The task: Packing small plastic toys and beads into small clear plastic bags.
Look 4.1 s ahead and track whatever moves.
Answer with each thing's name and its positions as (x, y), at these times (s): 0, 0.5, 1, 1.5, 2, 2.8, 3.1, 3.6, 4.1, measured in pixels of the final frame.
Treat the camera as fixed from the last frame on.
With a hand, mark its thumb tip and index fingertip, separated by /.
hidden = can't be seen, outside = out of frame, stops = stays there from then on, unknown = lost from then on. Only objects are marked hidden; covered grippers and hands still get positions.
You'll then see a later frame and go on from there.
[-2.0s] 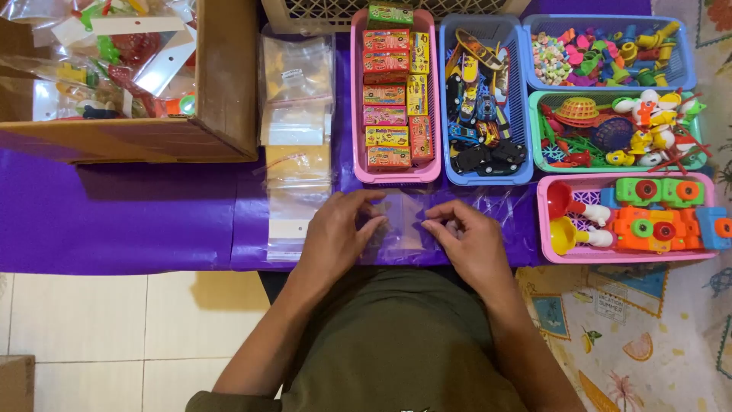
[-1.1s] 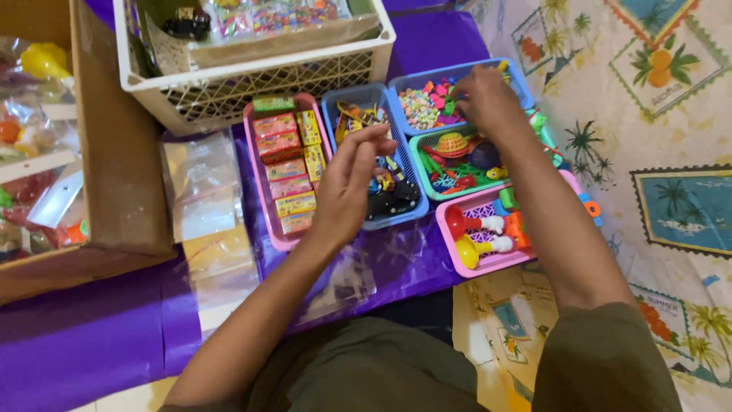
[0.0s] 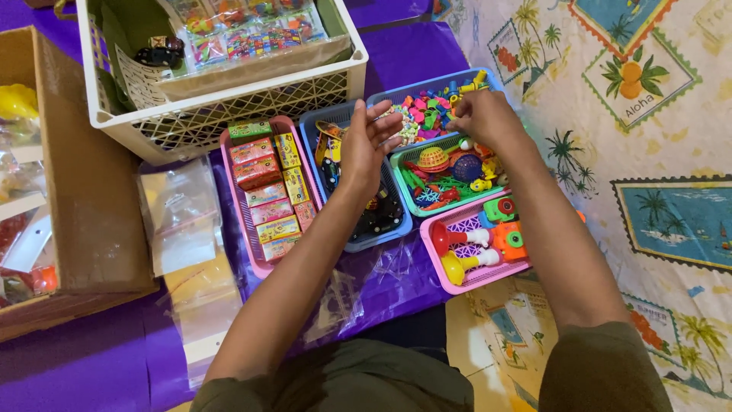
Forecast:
handful of small colorful plastic toys: hidden (401, 137) (381, 151) (386, 146) (383, 144) (387, 140) stops
left hand: (358, 106)/(389, 104) (372, 101)/(410, 97) (363, 113)/(401, 104) (365, 110)/(401, 106) (372, 114)/(403, 104) (382, 113)/(408, 100) (383, 114)/(410, 102) (386, 116)/(411, 101) (388, 115)/(402, 113)
right hand: (453, 127)/(458, 118) (409, 117)/(412, 117) (437, 120)/(434, 111) (416, 109)/(416, 102) (441, 113)/(442, 112) (451, 119)/(451, 114) (446, 93)/(445, 91) (450, 124)/(451, 115) (423, 111)/(407, 103)

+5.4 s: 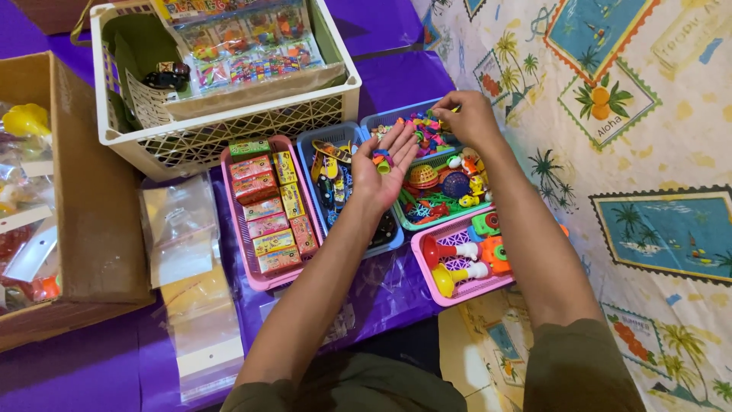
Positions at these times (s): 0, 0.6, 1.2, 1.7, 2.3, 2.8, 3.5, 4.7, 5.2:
small clear plastic bag: (337, 320) (337, 320) (337, 320) (337, 320) (337, 320) (337, 320) (318, 315) (323, 315) (326, 317)
handful of small colorful plastic toys: (382, 161) (383, 158) (383, 158) (380, 158) (374, 160) (331, 228) (364, 301) (353, 314) (345, 309)
left hand: (377, 136)/(402, 123) (378, 137)/(401, 123) (378, 136)/(402, 122) (374, 136)/(395, 123) (367, 142)/(385, 130) (314, 204)/(341, 179) (295, 319)/(296, 311) (305, 322)/(305, 319) (305, 323)/(304, 318)
right hand: (433, 114)/(432, 109) (432, 125)/(431, 119) (422, 118)/(420, 112) (426, 115)/(428, 113) (385, 146)/(387, 143) (385, 219)/(356, 207) (344, 268)/(341, 292) (329, 314)/(321, 320) (320, 308)/(322, 314)

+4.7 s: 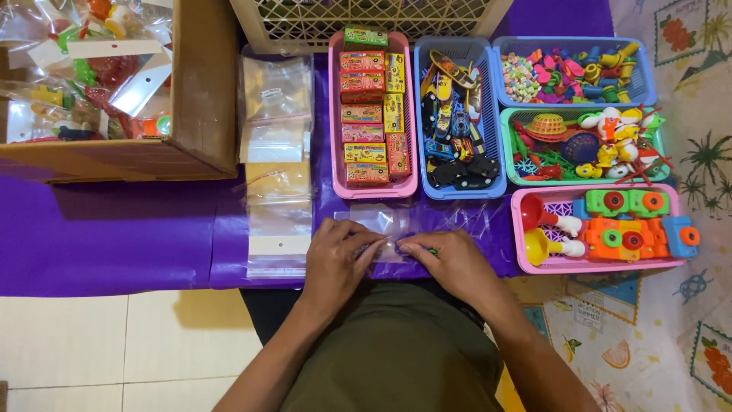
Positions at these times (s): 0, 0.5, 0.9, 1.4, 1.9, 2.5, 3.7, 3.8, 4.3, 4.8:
handful of small colorful plastic toys: (432, 251) (429, 243) (425, 237) (421, 228) (426, 230) (407, 233) (384, 241) (382, 240) stops
left hand: (380, 243)/(381, 240) (390, 244)/(391, 238) (394, 241)/(395, 236) (393, 240)/(390, 236) (398, 240)/(396, 238) (395, 241)/(394, 238) (371, 246)/(369, 225) (372, 243)/(365, 236) (370, 234)/(367, 230) (367, 230)/(368, 225)
right hand: (408, 243)/(397, 246) (411, 234)/(408, 240) (405, 241)/(405, 247) (415, 243)/(404, 223) (419, 246)/(404, 214) (417, 238)/(414, 216) (431, 232)/(410, 239) (438, 240)/(413, 235) (387, 256)/(389, 242) (400, 247)/(389, 243)

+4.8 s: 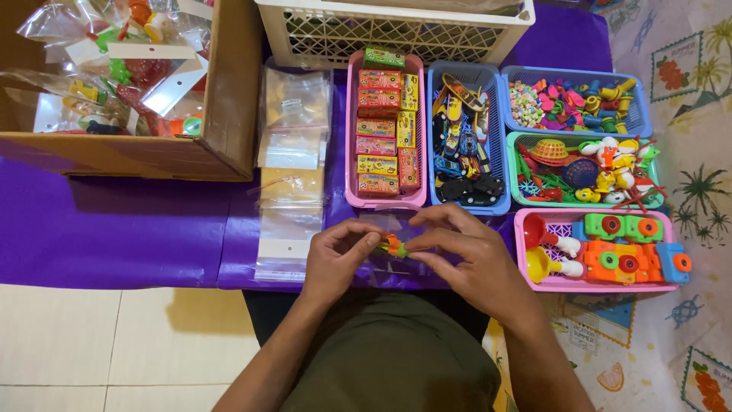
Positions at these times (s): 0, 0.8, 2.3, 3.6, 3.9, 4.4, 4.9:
small clear plastic bag: (395, 248) (396, 251) (385, 270) (378, 245) (379, 246) (385, 248) (388, 249)
handful of small colorful plastic toys: (392, 246) (394, 251) (384, 280) (368, 259) (369, 259) (373, 260) (377, 263)
left hand: (380, 237)/(381, 232) (374, 235)/(377, 231) (385, 261)/(393, 246) (356, 239)/(360, 223) (361, 241)/(365, 228) (374, 246)/(377, 231) (378, 248)/(382, 234)
right hand: (414, 254)/(404, 249) (419, 248)/(437, 187) (390, 257)/(393, 248) (497, 226)/(496, 220) (511, 227)/(494, 211) (522, 224)/(517, 200) (483, 244)/(517, 185)

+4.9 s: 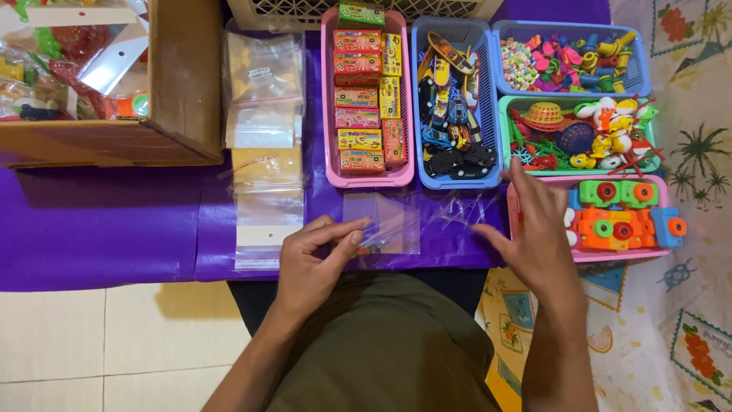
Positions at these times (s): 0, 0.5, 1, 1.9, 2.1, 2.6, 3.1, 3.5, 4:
small clear plastic bag: (374, 235) (371, 236) (373, 235) (374, 243) (370, 249) (373, 239) (372, 253) (372, 254) (369, 261)
handful of small colorful plastic toys: (363, 251) (362, 251) (365, 251) (370, 261) (367, 269) (372, 248) (373, 270) (374, 272) (369, 277)
right hand: (475, 221)/(511, 157) (492, 211)/(489, 200) (493, 202)/(499, 196) (423, 253)/(425, 202) (402, 237)/(398, 228) (395, 228)/(392, 216) (402, 220)/(398, 209) (402, 222)/(397, 214) (404, 232)/(394, 230)

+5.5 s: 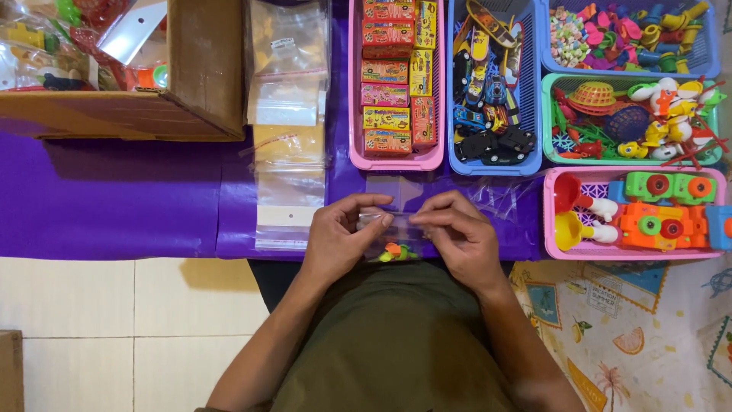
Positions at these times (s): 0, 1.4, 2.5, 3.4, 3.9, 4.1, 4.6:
small clear plastic bag: (395, 236) (400, 236) (309, 195) (113, 49) stops
handful of small colorful plastic toys: (396, 252) (404, 253) (320, 200) (112, 53) stops
left hand: (387, 219)/(387, 197) (389, 232)/(387, 196) (261, 194)/(272, 204) (453, 69)/(514, 51) outside outside outside
right hand: (423, 221)/(411, 216) (435, 224)/(433, 205) (410, 221)/(405, 215) (598, 44)/(591, 37) (562, 25)/(564, 15) (563, 28)/(570, 13) (596, 1)/outside

